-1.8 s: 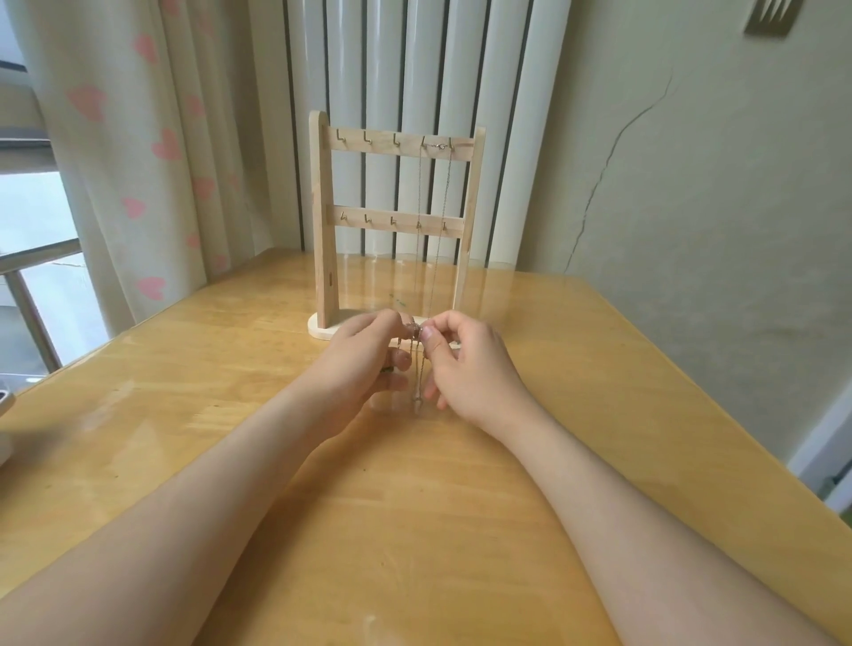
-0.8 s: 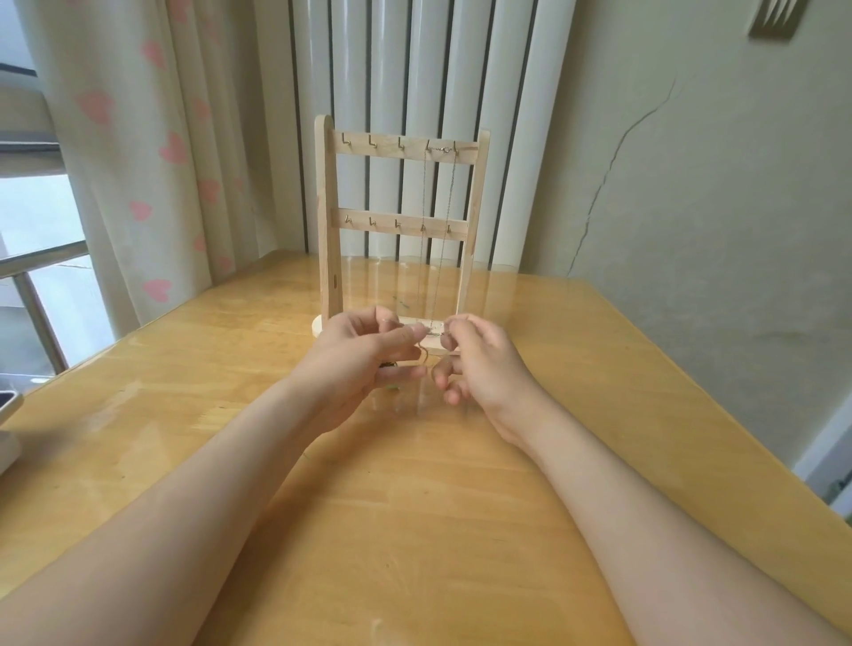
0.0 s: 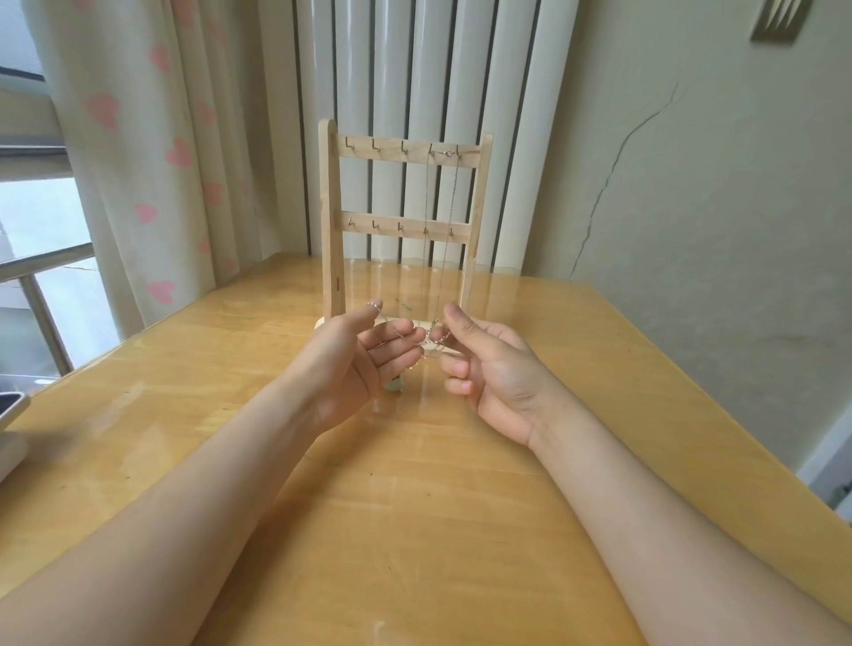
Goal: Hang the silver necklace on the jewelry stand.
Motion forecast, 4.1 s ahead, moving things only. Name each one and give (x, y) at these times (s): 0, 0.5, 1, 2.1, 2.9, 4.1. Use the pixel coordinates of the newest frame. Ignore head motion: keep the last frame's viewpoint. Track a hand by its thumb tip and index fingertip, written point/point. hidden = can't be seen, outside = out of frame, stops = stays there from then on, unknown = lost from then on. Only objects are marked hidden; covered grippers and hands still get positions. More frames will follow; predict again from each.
silver chain necklace: (427, 344) (424, 359) (426, 348) (422, 361) (422, 361) (430, 361)
left hand: (383, 311)/(389, 305) (409, 341)/(444, 346) (419, 318)/(421, 346) (424, 325)/(430, 356) (417, 339)/(413, 343) (421, 338)/(424, 333)
right hand: (442, 308)/(433, 330) (444, 311)/(437, 318) (455, 307)/(453, 319) (422, 348)/(435, 321) (425, 352)/(424, 342) (434, 341)/(432, 354)

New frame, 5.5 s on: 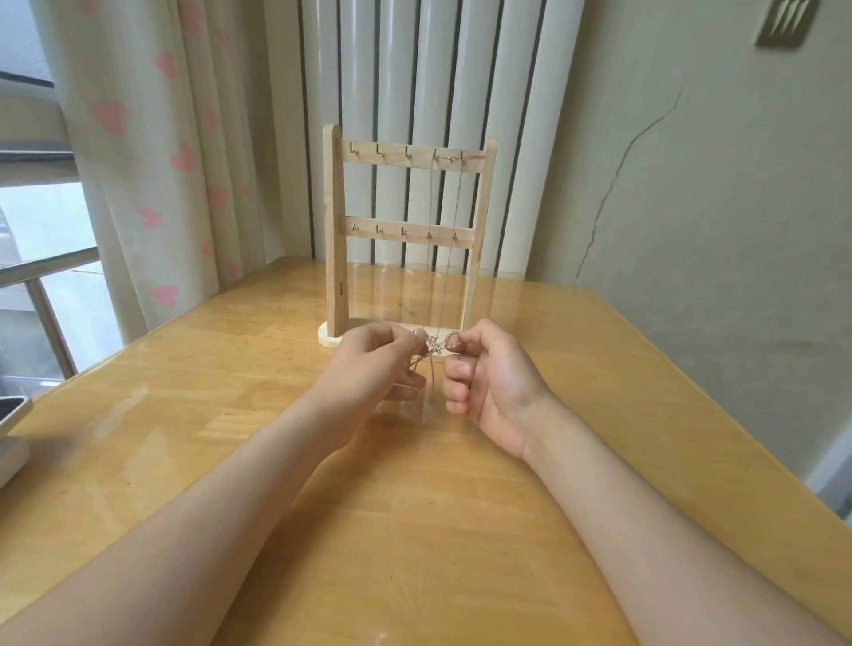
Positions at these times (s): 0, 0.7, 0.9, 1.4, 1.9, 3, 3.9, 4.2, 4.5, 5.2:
silver chain necklace: (431, 352) (426, 352) (426, 361) (421, 350) (421, 343) (410, 344) (412, 357) (409, 357) (411, 357) (422, 360)
left hand: (421, 332)/(420, 360) (422, 327)/(428, 363) (423, 327)/(428, 365) (420, 328)/(431, 356) (412, 321)/(423, 342) (388, 310)/(397, 323) (420, 331)/(418, 349) (411, 331)/(410, 346) (414, 333)/(415, 347) (395, 336)/(417, 355)
right hand: (456, 341)/(455, 348) (431, 362)/(426, 340) (420, 350)/(426, 343) (437, 348)/(426, 363) (439, 328)/(436, 333) (451, 385)/(452, 384) (418, 354)/(417, 369) (417, 359)/(417, 368) (413, 360)/(411, 368) (434, 351)/(424, 364)

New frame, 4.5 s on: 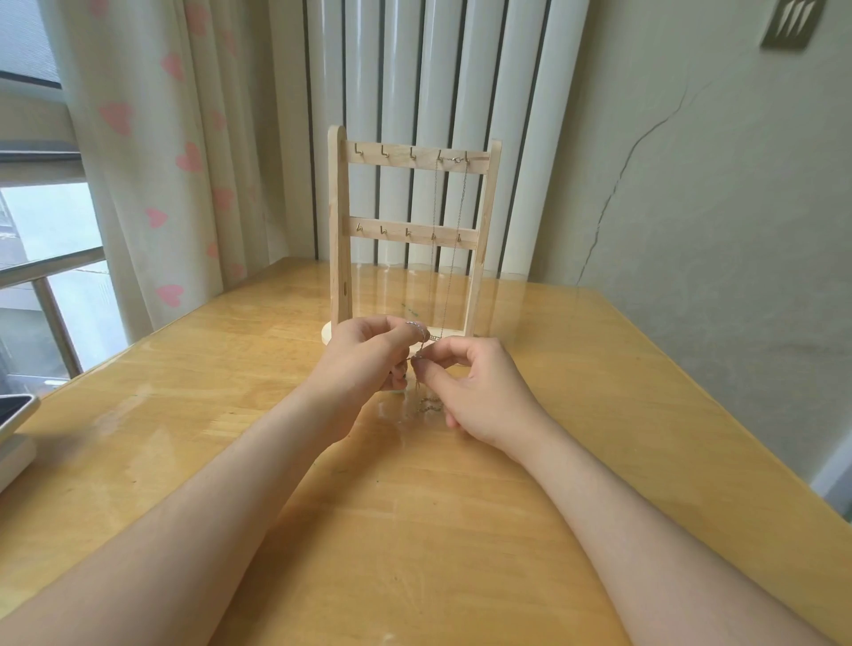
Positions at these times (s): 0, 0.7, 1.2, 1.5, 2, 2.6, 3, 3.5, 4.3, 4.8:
silver chain necklace: (415, 357) (425, 361) (433, 354) (436, 360) (432, 358) (434, 365) (432, 368) (438, 372) (431, 367) (431, 361)
left hand: (418, 333)/(419, 347) (399, 336)/(421, 355) (426, 342)/(427, 352) (430, 351)/(431, 357) (428, 356)/(429, 364) (430, 357)/(428, 367) (428, 353)/(424, 368) (430, 357)/(431, 369) (419, 339)/(419, 345) (425, 342)/(426, 351)
right hand: (417, 361)/(415, 368) (438, 352)/(428, 364) (442, 347)/(435, 361) (444, 350)/(438, 365) (445, 353)/(441, 346) (443, 357)/(440, 362) (439, 353)/(435, 366) (446, 351)/(440, 364) (453, 336)/(457, 348) (433, 349)/(428, 348)

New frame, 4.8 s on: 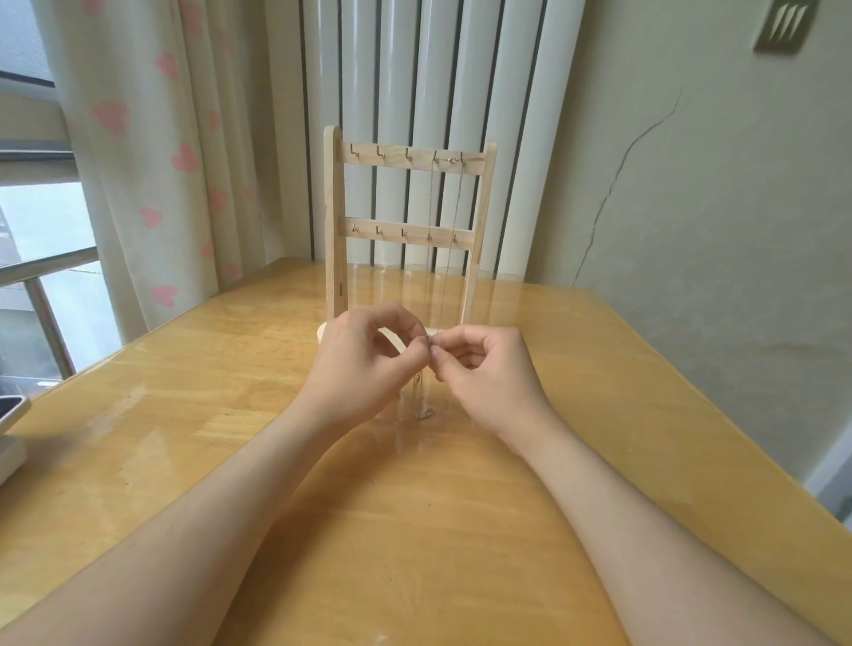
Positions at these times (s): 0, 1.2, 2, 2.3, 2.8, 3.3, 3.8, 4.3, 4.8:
silver chain necklace: (426, 362) (426, 364) (415, 338) (422, 342) (410, 344) (409, 331) (408, 334) (390, 263) (401, 230)
left hand: (420, 343)/(422, 352) (412, 339)/(414, 352) (365, 298)/(368, 313) (355, 321)/(365, 317) (358, 331)/(334, 318) (342, 297)/(358, 309) (361, 331)/(388, 316) (385, 240)/(395, 255) (382, 121)/(382, 130)
right hand: (429, 349)/(423, 349) (435, 350)/(428, 358) (463, 331)/(459, 347) (507, 338)/(506, 340) (460, 353)/(452, 352) (466, 351)/(457, 361) (441, 313)/(436, 330) (407, 228)/(407, 246) (433, 123)/(430, 145)

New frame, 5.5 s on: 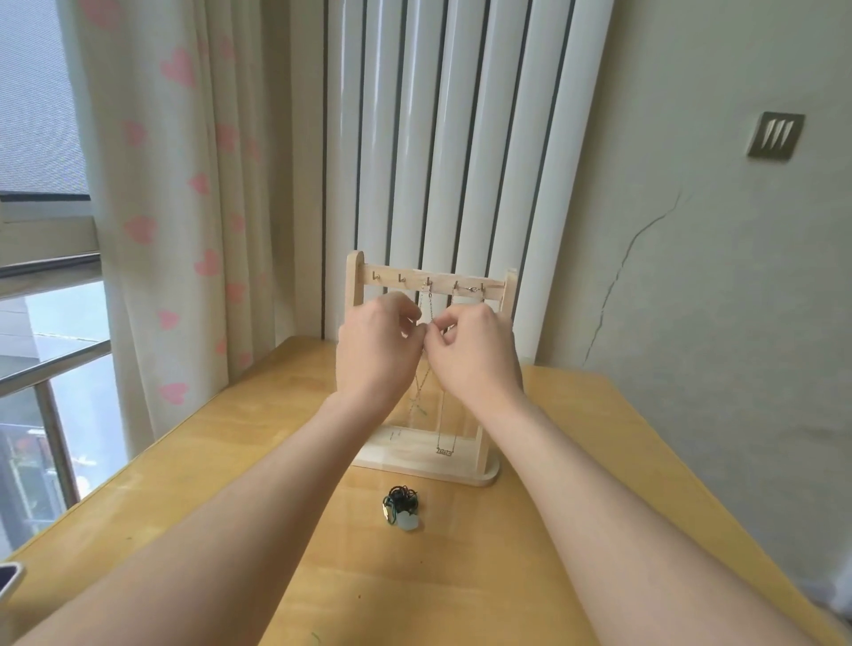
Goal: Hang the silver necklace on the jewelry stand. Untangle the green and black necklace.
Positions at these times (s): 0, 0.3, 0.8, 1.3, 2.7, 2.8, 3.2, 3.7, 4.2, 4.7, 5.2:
green and black necklace: (401, 507) (401, 507) (401, 507) (413, 502) (416, 458) (416, 457) (424, 461) (428, 471) (432, 474) (427, 474) (422, 490)
left hand: (413, 322)/(413, 314) (413, 364)/(405, 365) (362, 474)/(389, 470) (409, 497)/(397, 500) (407, 463)/(408, 446) (410, 463)/(408, 446) (417, 464)/(418, 453) (429, 486)/(431, 476) (409, 467)/(419, 476) (413, 463)/(419, 479) (409, 471)/(416, 478)
right hand: (435, 327)/(428, 339) (430, 368)/(428, 369) (443, 486)/(431, 482) (403, 534)/(402, 507) (449, 480)/(440, 477) (437, 480)/(435, 483) (437, 474)/(437, 479) (445, 482)/(446, 481) (451, 483)/(453, 482) (432, 478)/(432, 456) (450, 482)/(427, 471)

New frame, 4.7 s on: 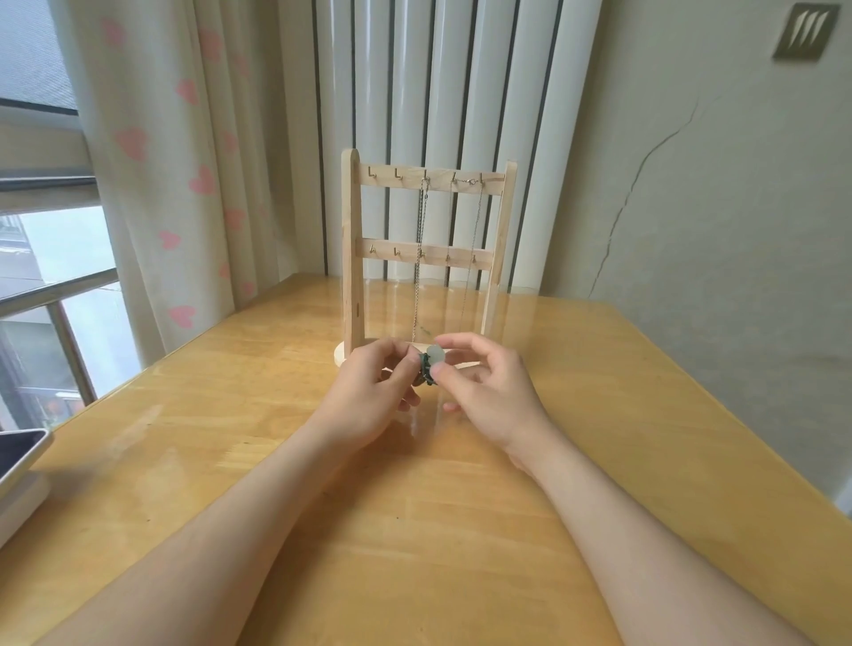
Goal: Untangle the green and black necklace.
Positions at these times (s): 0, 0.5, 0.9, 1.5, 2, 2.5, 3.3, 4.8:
green and black necklace: (429, 365) (424, 383) (420, 383) (423, 392) (418, 390) (434, 385) (430, 399) (442, 369)
left hand: (415, 354)/(421, 370) (411, 364)/(418, 369) (414, 365)/(425, 364) (421, 371)/(433, 375) (412, 373)/(433, 378) (410, 376)/(423, 379) (423, 382)/(418, 396) (416, 379)/(431, 364)
right hand: (433, 364)/(432, 345) (451, 374)/(428, 364) (434, 383)/(430, 370) (421, 382)/(434, 387) (423, 392)/(431, 386) (444, 370)/(432, 388) (443, 382)/(441, 388) (454, 351)/(461, 352)

